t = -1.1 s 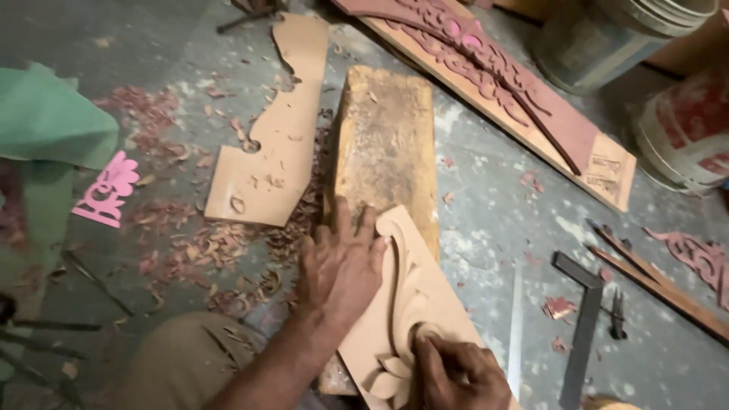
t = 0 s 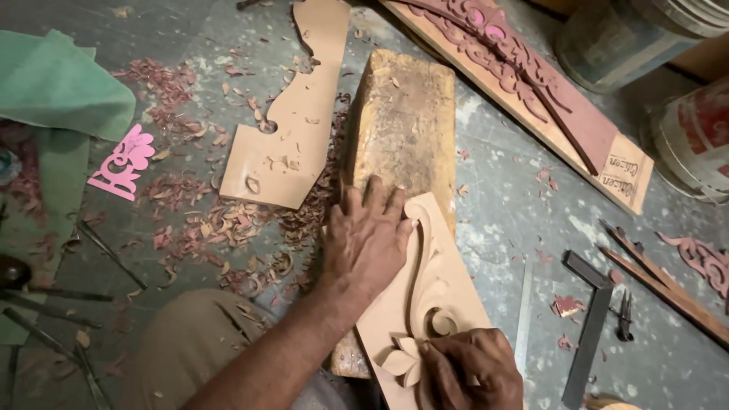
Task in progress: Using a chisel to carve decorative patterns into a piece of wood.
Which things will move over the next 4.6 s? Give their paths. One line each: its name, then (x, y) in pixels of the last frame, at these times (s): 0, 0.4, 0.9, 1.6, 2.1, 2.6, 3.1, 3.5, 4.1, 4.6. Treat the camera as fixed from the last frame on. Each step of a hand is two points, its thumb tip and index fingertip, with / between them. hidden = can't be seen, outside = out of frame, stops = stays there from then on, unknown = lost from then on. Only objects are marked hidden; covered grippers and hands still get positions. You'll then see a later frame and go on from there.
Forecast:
small piece of sandpaper: (426, 344) hidden hidden (448, 343) (449, 362) (451, 364) (432, 334) hidden hidden hidden
right hand: (425, 346)/(429, 339) (410, 325)/(418, 319) (411, 331)/(420, 326) (460, 334)/(449, 344) (461, 369)/(457, 366) (459, 367)/(468, 366) (432, 335)/(445, 328) (422, 326)/(428, 320) (415, 301)/(423, 300) (420, 298)/(432, 295)

